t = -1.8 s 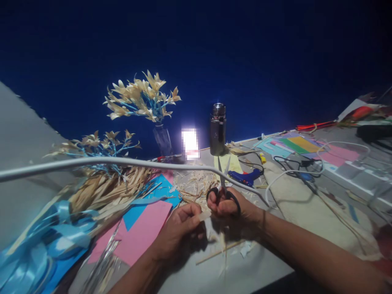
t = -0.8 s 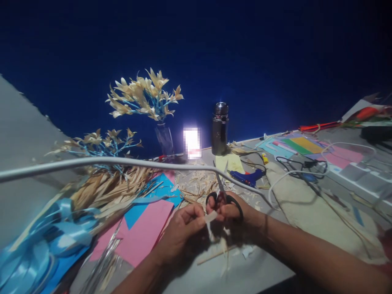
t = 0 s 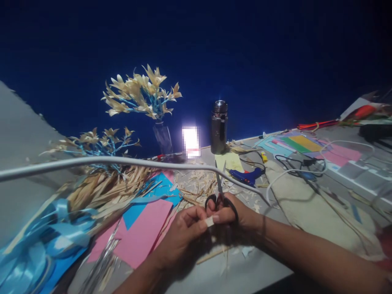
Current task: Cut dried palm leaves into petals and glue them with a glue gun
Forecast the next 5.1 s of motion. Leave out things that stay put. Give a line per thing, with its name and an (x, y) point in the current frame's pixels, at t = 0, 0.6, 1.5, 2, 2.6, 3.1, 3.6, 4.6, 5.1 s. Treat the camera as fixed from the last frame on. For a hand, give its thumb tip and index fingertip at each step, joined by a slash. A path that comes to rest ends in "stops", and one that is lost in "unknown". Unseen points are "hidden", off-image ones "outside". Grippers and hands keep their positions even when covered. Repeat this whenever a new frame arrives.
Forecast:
black-handled scissors: (220, 198) (223, 188) (209, 211) (209, 212) (208, 215) (210, 206) (206, 216) (206, 219) (209, 215)
small dried palm leaf piece: (209, 221) (208, 209) (191, 201) (192, 201) (192, 207) (177, 194) (188, 198) (189, 203) (187, 203)
left hand: (211, 223)/(202, 228) (206, 216)/(201, 220) (191, 200)/(186, 200) (192, 201)/(188, 201) (191, 201)/(191, 207) (178, 190)/(175, 195) (191, 200)/(185, 202) (190, 204)/(185, 208) (187, 202)/(181, 206)
right hand: (213, 222)/(211, 213) (212, 209)/(213, 198) (205, 231)/(216, 227) (203, 232)/(218, 227) (210, 226)/(218, 223) (212, 221)/(220, 221) (203, 240)/(218, 241) (204, 244)/(219, 244) (208, 237)/(220, 242)

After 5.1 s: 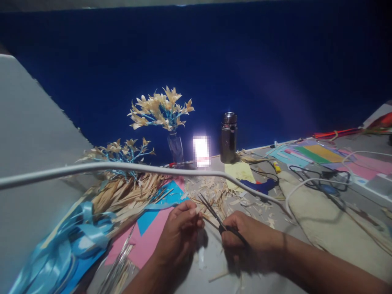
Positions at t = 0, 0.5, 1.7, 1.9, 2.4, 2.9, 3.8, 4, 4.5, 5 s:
black-handled scissors: (221, 225) (221, 234) (220, 231) (220, 232) (220, 232) (220, 233) (230, 205) (229, 207) (231, 206) (223, 217)
small dried palm leaf piece: (199, 211) (198, 218) (197, 212) (197, 212) (196, 210) (196, 212) (215, 222) (215, 224) (215, 220) (202, 215)
left hand: (199, 210)/(194, 213) (200, 219)/(197, 221) (200, 211)/(192, 216) (200, 210)/(192, 214) (198, 210)/(191, 214) (199, 210)/(191, 215) (216, 220)/(212, 226) (217, 224)/(212, 227) (219, 224)/(213, 226) (206, 218)/(201, 221)
right hand: (221, 248)/(233, 254) (224, 262)/(239, 264) (218, 257)/(235, 262) (218, 257)/(235, 261) (218, 258)/(236, 260) (218, 260)/(238, 260) (217, 224)/(221, 215) (216, 228)/(222, 217) (216, 223)/(221, 215) (217, 230)/(221, 240)

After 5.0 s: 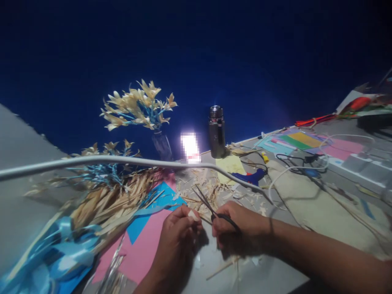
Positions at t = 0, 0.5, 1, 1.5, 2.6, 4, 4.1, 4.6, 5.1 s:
black-handled scissors: (216, 214) (212, 230) (213, 229) (212, 230) (212, 228) stops
left hand: (197, 218)/(193, 222) (194, 222)/(190, 221) (194, 222)/(191, 223) (195, 218)/(189, 220) (195, 218)/(187, 220) (192, 218)/(187, 217) (191, 216)/(185, 216) (190, 216)/(184, 215) (189, 217)/(183, 219)
right hand: (209, 228)/(215, 237) (211, 257)/(227, 263) (211, 255)/(230, 260) (211, 257)/(228, 259) (212, 253)/(226, 258) (213, 249)/(228, 252) (213, 250)/(228, 256) (212, 254)/(231, 260) (212, 250)/(228, 254)

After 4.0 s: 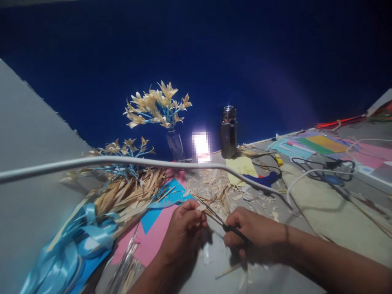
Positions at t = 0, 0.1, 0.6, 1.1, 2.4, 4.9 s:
black-handled scissors: (224, 225) (224, 226) (224, 227) (223, 225) (232, 213) (237, 187)
small dried palm leaf piece: (201, 208) (199, 209) (199, 210) (198, 210) (225, 230) hidden
left hand: (204, 214)/(199, 213) (202, 212)/(197, 212) (202, 212)/(196, 211) (201, 213)/(195, 214) (227, 232)/(220, 237) (157, 277)/(151, 290)
right hand: (223, 246)/(239, 252) (223, 248)/(238, 255) (222, 251)/(241, 259) (223, 247)/(238, 254) (222, 242)/(227, 230) (225, 201)/(232, 198)

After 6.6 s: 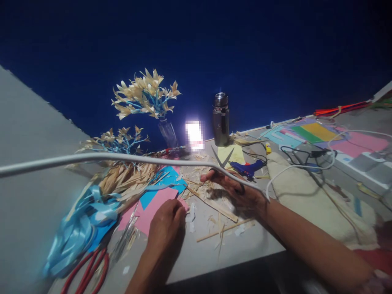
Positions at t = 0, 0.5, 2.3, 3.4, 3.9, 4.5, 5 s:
black-handled scissors: (224, 170) (214, 186) (212, 189) (213, 188) (226, 165) (220, 176) (218, 173)
small dried palm leaf piece: hidden (193, 199) (206, 194) (207, 192) (209, 186) stops
left hand: (183, 209)/(183, 216) (187, 196)/(182, 202) (205, 196)/(205, 209) (203, 196)/(206, 206) (203, 197)/(208, 201) (206, 192)/(203, 190) (205, 201)/(207, 194)
right hand: (222, 179)/(210, 178) (207, 207)/(204, 192) (208, 201)/(207, 195) (213, 196)/(206, 187) (214, 174)/(218, 172) (210, 190)/(213, 183) (209, 180)/(212, 183)

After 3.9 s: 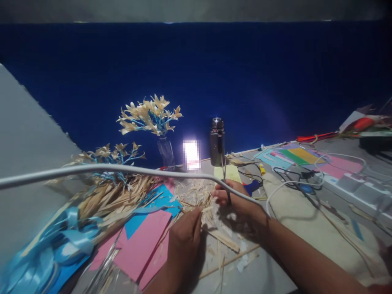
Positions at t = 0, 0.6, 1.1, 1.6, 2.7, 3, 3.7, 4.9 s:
black-handled scissors: (225, 183) (220, 194) (217, 191) (214, 200) (220, 198) (217, 194) (217, 202) (208, 219)
small dried palm leaf piece: (207, 206) (206, 209) (209, 207) (207, 213) (214, 227) (209, 219) (210, 215) (192, 209)
left hand: (201, 220)/(206, 224) (205, 212)/(201, 211) (203, 223)/(206, 215) (209, 215)/(203, 219) (211, 225)/(206, 232) (206, 219)/(200, 224) (209, 219)/(203, 226) (194, 204)/(185, 206)
right hand: (213, 193)/(216, 191) (210, 210)/(212, 202) (209, 198)/(211, 202) (209, 218)/(210, 208) (220, 223)/(219, 213) (214, 217)/(210, 210) (206, 224)/(208, 212) (201, 238)/(212, 234)

